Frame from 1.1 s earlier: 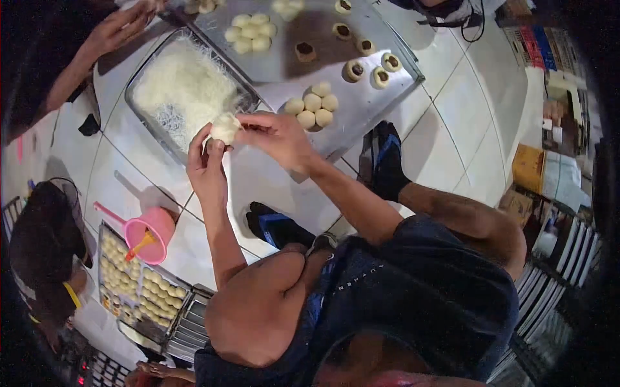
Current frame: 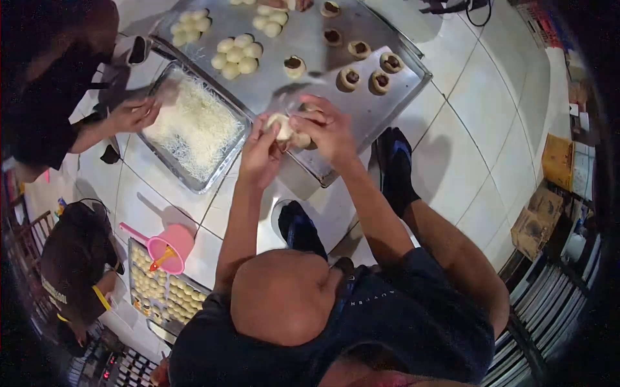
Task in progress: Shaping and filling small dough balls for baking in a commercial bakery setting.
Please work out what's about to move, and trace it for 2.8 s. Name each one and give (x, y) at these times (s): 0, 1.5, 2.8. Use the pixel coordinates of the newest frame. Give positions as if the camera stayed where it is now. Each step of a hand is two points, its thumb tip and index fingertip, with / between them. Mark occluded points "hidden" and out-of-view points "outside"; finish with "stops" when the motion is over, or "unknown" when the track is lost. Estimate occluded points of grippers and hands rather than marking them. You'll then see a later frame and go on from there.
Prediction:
filled pale dough ball: (280, 127) (382, 104) hidden
left hand: (278, 126)/(278, 114) (242, 168)/(239, 167) (431, 356)/(497, 270)
right hand: (301, 124)/(302, 104) (352, 122)/(357, 105) (582, 226)/(575, 224)

